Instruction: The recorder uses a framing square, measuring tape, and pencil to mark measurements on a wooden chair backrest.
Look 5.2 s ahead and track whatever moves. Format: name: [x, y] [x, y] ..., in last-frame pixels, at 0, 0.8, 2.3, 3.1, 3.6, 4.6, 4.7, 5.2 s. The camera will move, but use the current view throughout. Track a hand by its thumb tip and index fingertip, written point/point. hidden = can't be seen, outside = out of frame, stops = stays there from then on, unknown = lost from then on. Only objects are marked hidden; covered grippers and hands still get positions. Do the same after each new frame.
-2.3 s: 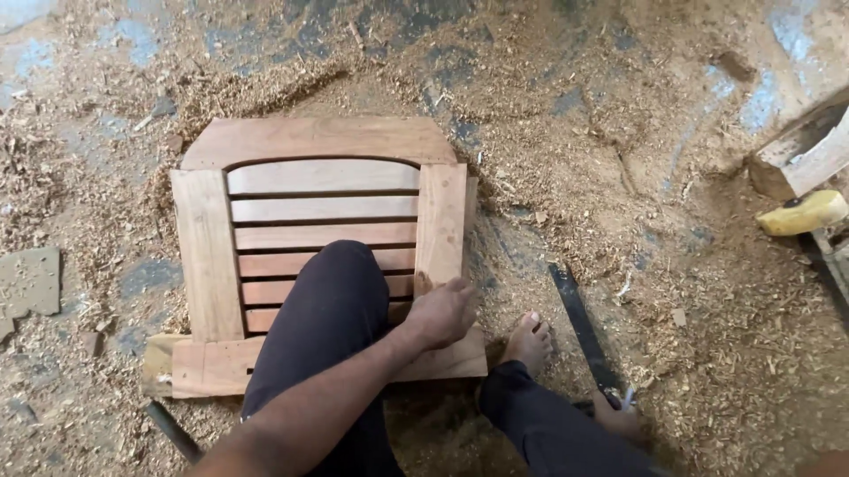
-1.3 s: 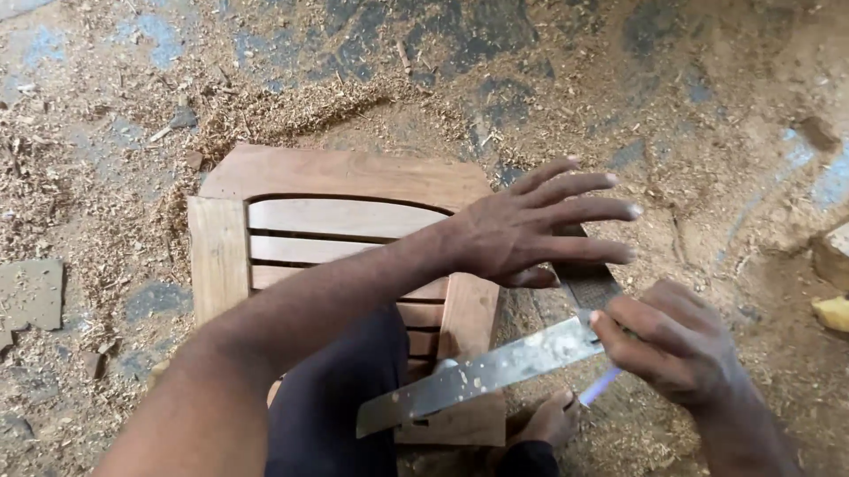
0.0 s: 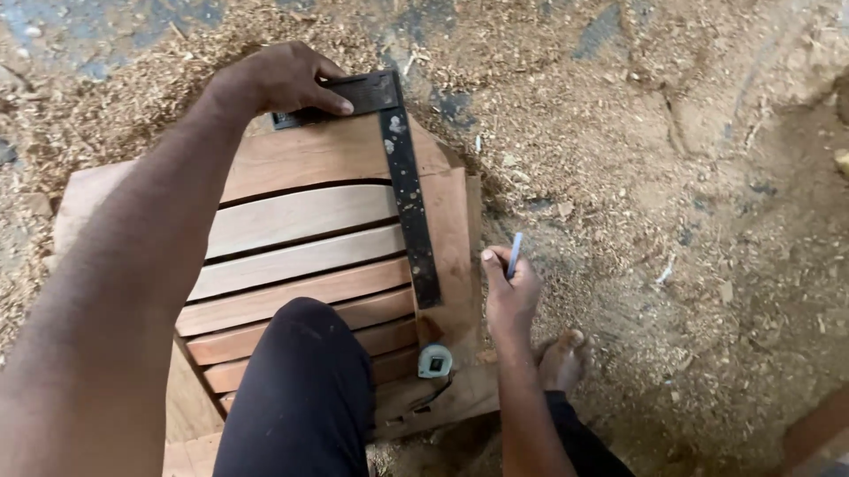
black metal try square: [401, 159] [422, 153] [441, 158] [435, 157] [436, 153] [435, 151] [434, 151] [432, 142]
light purple pencil: [513, 256] [485, 268] [493, 287] [490, 287] [491, 286] [472, 201] [475, 209] [484, 267]
left hand: [347, 114]/[346, 86] [367, 100]/[366, 72] [384, 101]/[393, 72] [376, 99]/[386, 71] [379, 96]/[384, 70] [378, 96]/[378, 68] [377, 96]/[377, 65] [373, 90]/[374, 64]
right hand: [489, 253]/[490, 252] [460, 266]/[470, 257] [477, 274]/[475, 272] [470, 275]/[471, 273] [474, 273]/[474, 270] [459, 188]/[455, 174] [460, 195]/[455, 182] [470, 257]/[466, 242]

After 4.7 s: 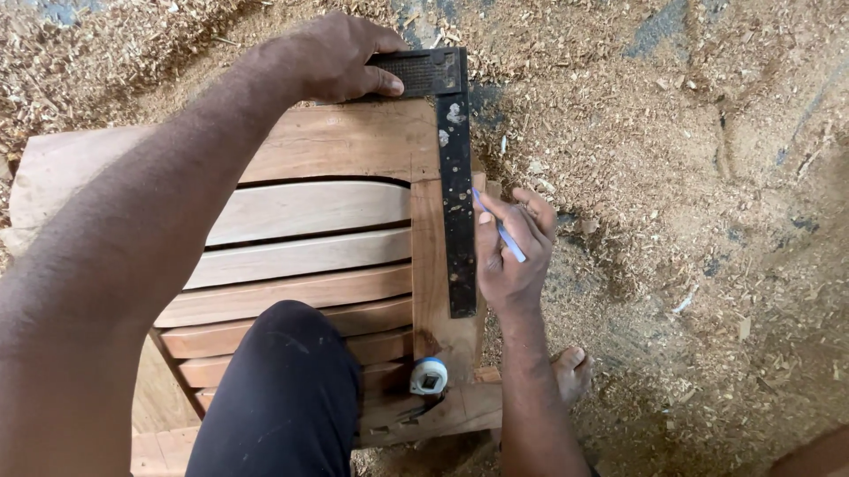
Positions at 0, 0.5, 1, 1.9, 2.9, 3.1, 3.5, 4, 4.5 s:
black metal try square: [456, 156] [455, 147] [452, 151] [188, 162] [54, 370] [18, 320] [57, 208] [97, 216] [93, 194]
light purple pencil: [500, 229] [501, 290] [489, 217] [480, 293] [151, 285] [96, 221] [146, 77] [130, 69] [103, 22]
left hand: [401, 91]/[402, 55] [398, 84]/[400, 53] [395, 85]/[397, 52] [444, 233]/[376, 139] [120, 444]/[93, 442] [80, 404]/[60, 397] [101, 351]/[52, 331] [79, 142]/[38, 97] [44, 71]/[18, 46]
right hand: [486, 212]/[481, 198] [487, 277]/[484, 261] [472, 203]/[474, 193] [391, 279]/[405, 202] [130, 319]/[114, 253] [90, 266]/[68, 207] [131, 120]/[119, 52] [127, 99]/[99, 78] [108, 71]/[81, 33]

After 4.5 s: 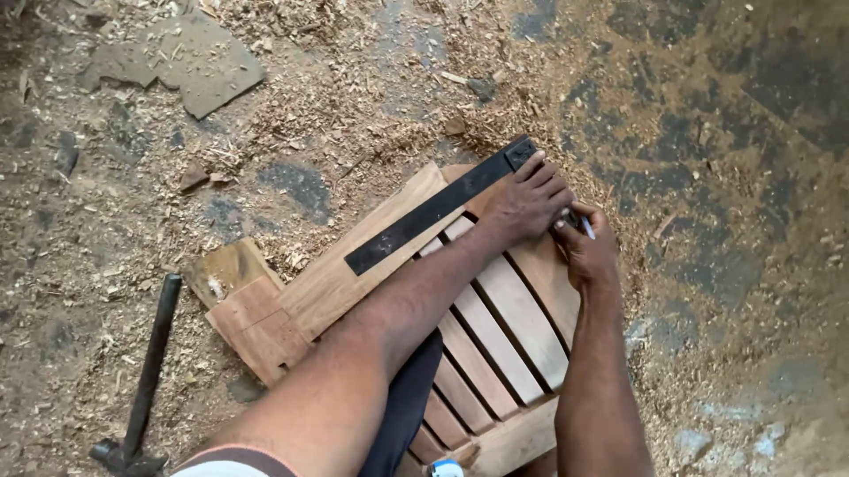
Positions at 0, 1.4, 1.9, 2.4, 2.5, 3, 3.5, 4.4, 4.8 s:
black metal try square: [455, 195] [445, 186] [448, 184] [447, 180] [448, 180] [447, 181] [447, 183] [423, 208] [437, 187]
light purple pencil: [586, 227] [580, 221] [585, 222] [583, 219] [583, 220] [585, 220] [611, 215] [435, 179] [473, 153]
left hand: [560, 207]/[565, 190] [556, 193]/[562, 173] [563, 199]/[562, 170] [562, 198]/[558, 177] [564, 199]/[559, 177] [565, 198]/[560, 176] [572, 205]/[558, 179] [584, 218]/[566, 179] [569, 212]/[532, 173]
right hand: [556, 222]/[569, 205] [552, 209]/[563, 193] [563, 210]/[570, 193] [560, 207]/[566, 191] [560, 206]/[566, 191] [560, 207]/[566, 191] [587, 199]/[600, 179] [412, 194]/[415, 189] [449, 175]/[450, 168]

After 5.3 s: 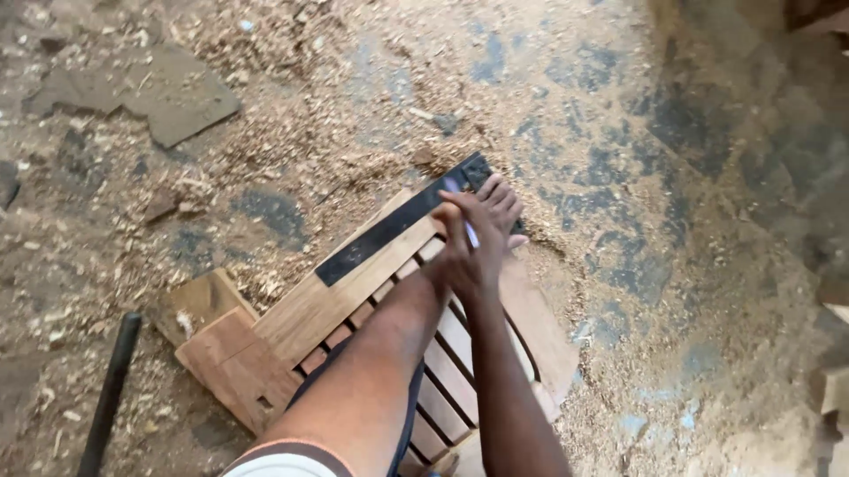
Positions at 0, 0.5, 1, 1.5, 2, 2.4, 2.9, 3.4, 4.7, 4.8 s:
black metal try square: [415, 209] [445, 205] [415, 256] stops
light purple pencil: [463, 216] [468, 333] [471, 410] outside outside outside outside outside outside outside
white and blue tape measure: [430, 456] [441, 449] [449, 444] outside outside [454, 474] [522, 417] [515, 418] stops
left hand: [519, 235]/[515, 201] [529, 274]/[537, 238] [521, 319]/[521, 305] [494, 440]/[504, 435] outside/[479, 458] outside/[484, 474] [523, 410]/[525, 414] [521, 413]/[522, 417] stops

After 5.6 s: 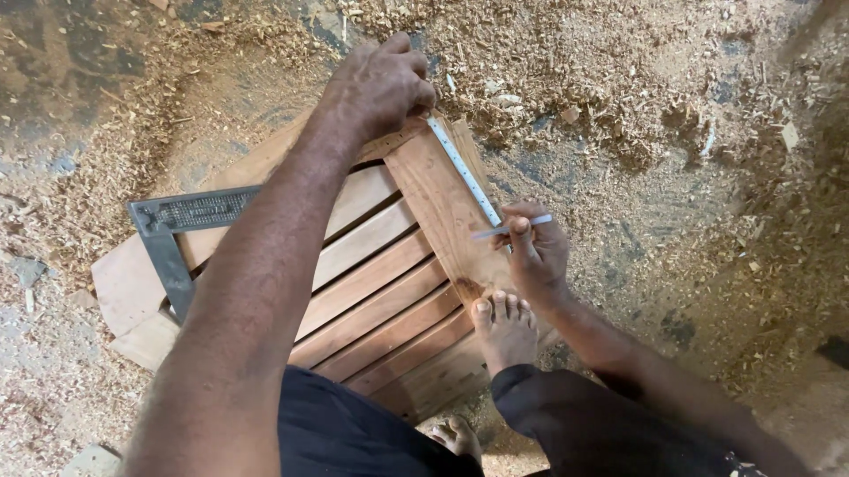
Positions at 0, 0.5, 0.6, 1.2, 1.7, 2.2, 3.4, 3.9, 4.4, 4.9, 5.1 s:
black metal try square: [172, 273] [172, 273] [172, 273] [172, 273] [172, 273] [172, 273] [172, 273] [72, 373] outside stops
light purple pencil: [512, 227] [509, 223] [505, 223] [505, 224] [497, 220] [499, 220] [433, 247] [87, 329] outside stops
white and blue tape measure: [430, 118] [427, 114] [426, 114] [430, 118] [424, 116] [422, 120] [157, 202] [116, 464] [107, 468] stops
left hand: [415, 108]/[427, 109] [411, 104]/[423, 104] [410, 104]/[421, 105] [413, 101]/[426, 105] [407, 103]/[421, 104] [403, 109]/[418, 108] [162, 201]/[162, 201] [114, 467]/[112, 467] [115, 461]/[109, 464] [123, 449]/[123, 455] [124, 447]/[125, 454]
right hand: [517, 222]/[505, 213] [500, 216]/[491, 200] [493, 217]/[489, 200] [491, 217]/[489, 199] [483, 213]/[482, 198] [485, 213]/[483, 198] [410, 246]/[398, 237] [82, 341]/[63, 341] outside outside outside

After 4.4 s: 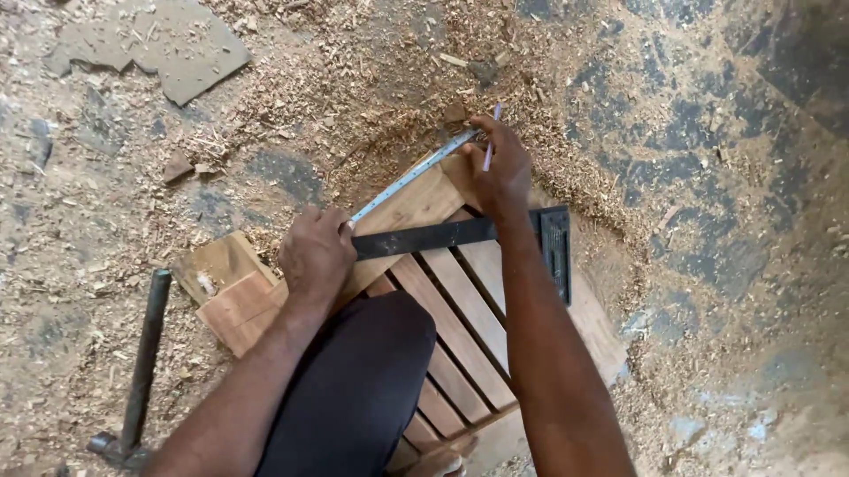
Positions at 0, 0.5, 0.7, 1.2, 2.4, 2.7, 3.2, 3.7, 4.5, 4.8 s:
light purple pencil: [492, 138] [494, 134] [491, 132] [491, 130] [458, 197] [439, 208] [419, 223] [417, 224] [416, 221] [408, 218]
right hand: [465, 146]/[474, 120] [472, 131]/[475, 118] [475, 130]/[476, 118] [474, 130]/[477, 116] [444, 179]/[441, 160] [425, 198]/[422, 181] [402, 214]/[397, 203] [400, 214]/[393, 203] [401, 212]/[394, 203] [393, 211]/[388, 201]

